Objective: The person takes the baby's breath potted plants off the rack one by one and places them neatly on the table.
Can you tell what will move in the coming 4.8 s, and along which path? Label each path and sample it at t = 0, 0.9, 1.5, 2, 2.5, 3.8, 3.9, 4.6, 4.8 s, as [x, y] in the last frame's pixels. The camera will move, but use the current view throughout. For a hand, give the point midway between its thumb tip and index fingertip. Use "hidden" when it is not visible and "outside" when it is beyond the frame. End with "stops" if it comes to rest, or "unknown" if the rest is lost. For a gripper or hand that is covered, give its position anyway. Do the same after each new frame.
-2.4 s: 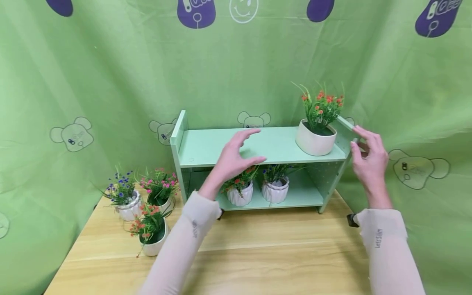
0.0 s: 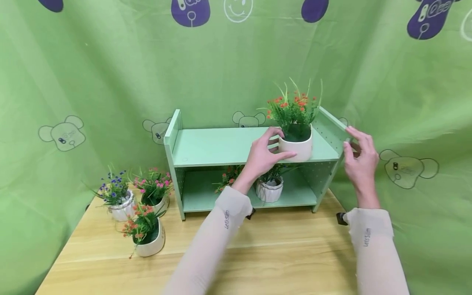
orange-flowered plant in smooth white pot: [296, 133] [255, 136] [222, 135] [194, 137] [171, 159] [87, 210] [84, 212] [89, 226] [92, 228]
left hand: [300, 146] [261, 150] [229, 149] [202, 152] [178, 174] [101, 225] [99, 228] [104, 238] [107, 239]

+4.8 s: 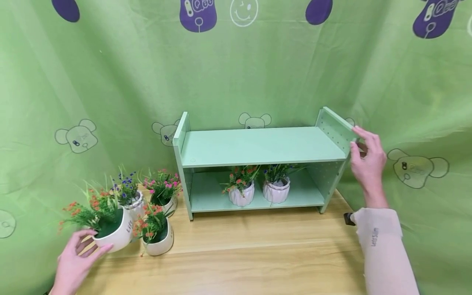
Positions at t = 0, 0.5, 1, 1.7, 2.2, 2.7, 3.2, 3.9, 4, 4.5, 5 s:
orange-flowered plant in smooth white pot: [108, 223] [113, 228] [115, 231] [112, 235] [113, 235] [109, 229] stops
left hand: [118, 238] [124, 240] [126, 244] [124, 243] [124, 245] [116, 241] [131, 207] [187, 146] [191, 143] [197, 142] [196, 143]

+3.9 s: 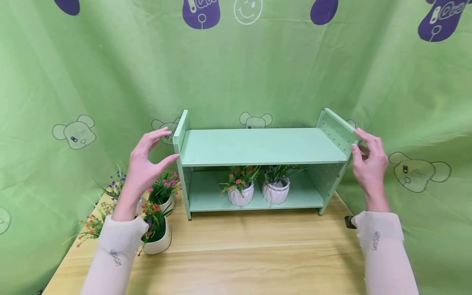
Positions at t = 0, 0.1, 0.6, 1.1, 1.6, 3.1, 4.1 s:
left hand: [187, 145] [191, 141] [197, 140] stops
right hand: [364, 137] [365, 137] [365, 137] [363, 136] [323, 156] [257, 187] [255, 188]

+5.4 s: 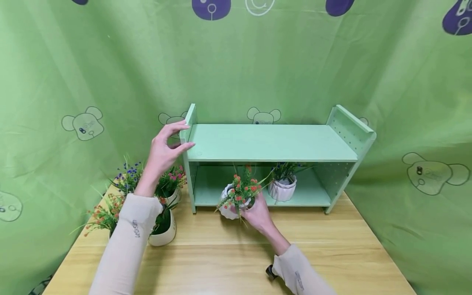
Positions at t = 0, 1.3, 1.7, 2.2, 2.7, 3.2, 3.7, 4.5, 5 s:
orange-flowered plant in ribbed white pot: [238, 197] [210, 221] [206, 223] [206, 226] stops
right hand: [249, 193] [221, 218] [220, 220] [224, 225] [227, 225] [228, 226] [225, 225] [262, 194] [302, 181]

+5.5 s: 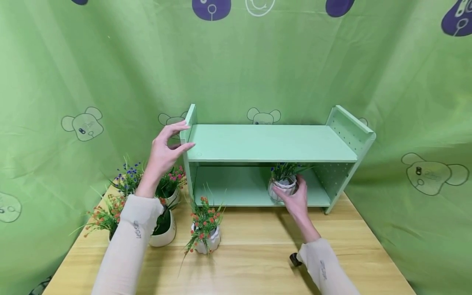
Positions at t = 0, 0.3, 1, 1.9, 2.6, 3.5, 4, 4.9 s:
purple-flowered plant in ribbed white pot: [282, 181] [283, 181] [283, 181] [280, 189] [273, 202] [267, 220] [263, 226] [261, 231]
right hand: [297, 180] [295, 180] [295, 181] [293, 190] [286, 204] [280, 223] [276, 227] [273, 233]

